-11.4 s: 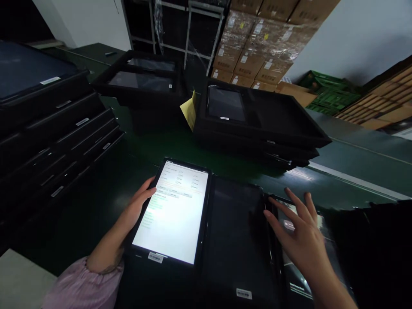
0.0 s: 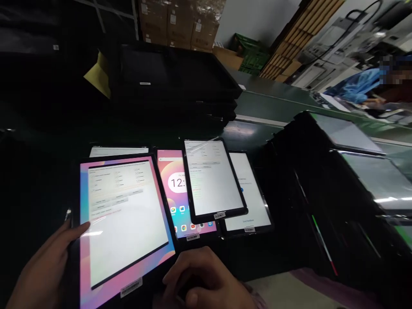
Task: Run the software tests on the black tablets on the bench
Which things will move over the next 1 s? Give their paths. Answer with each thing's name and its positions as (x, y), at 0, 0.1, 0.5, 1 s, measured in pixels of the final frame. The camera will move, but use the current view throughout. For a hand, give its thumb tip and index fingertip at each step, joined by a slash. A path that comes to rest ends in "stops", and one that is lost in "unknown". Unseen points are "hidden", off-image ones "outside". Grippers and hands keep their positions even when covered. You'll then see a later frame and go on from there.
right hand: outside/(168, 281) (186, 308)/(171, 280) (168, 267)/(155, 258) (161, 269)/(146, 254)

